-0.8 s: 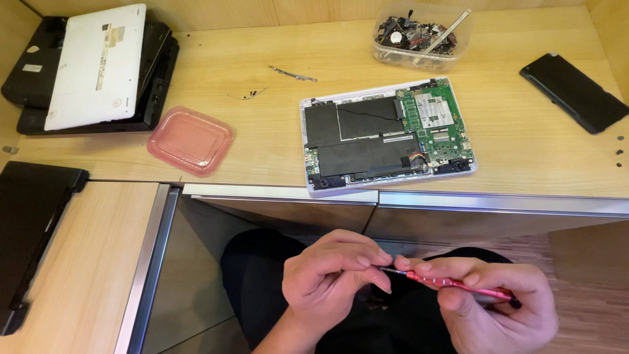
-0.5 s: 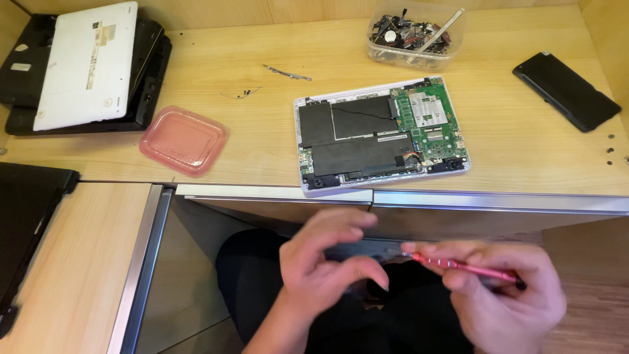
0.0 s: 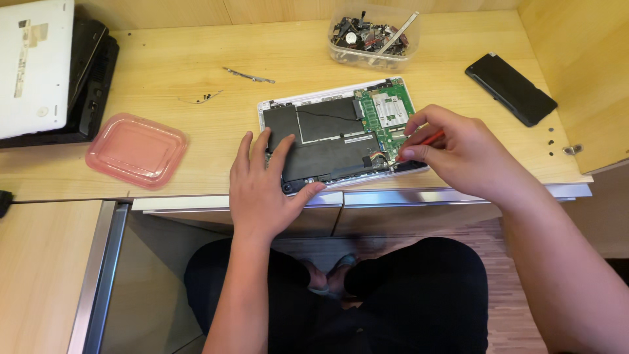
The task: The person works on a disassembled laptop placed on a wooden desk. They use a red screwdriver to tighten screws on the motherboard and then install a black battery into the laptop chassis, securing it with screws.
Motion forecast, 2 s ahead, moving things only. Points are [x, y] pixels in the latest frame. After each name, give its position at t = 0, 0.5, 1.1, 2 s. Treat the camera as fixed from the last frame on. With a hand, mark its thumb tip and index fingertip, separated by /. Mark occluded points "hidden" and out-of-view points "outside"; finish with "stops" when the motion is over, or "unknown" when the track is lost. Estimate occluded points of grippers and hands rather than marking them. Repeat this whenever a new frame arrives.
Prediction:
red screwdriver: [423, 145] [430, 145] [442, 173] [434, 175]
right hand: [407, 151]/[407, 139] [411, 149]/[416, 133] [433, 169]/[449, 163] [425, 171]/[441, 165]

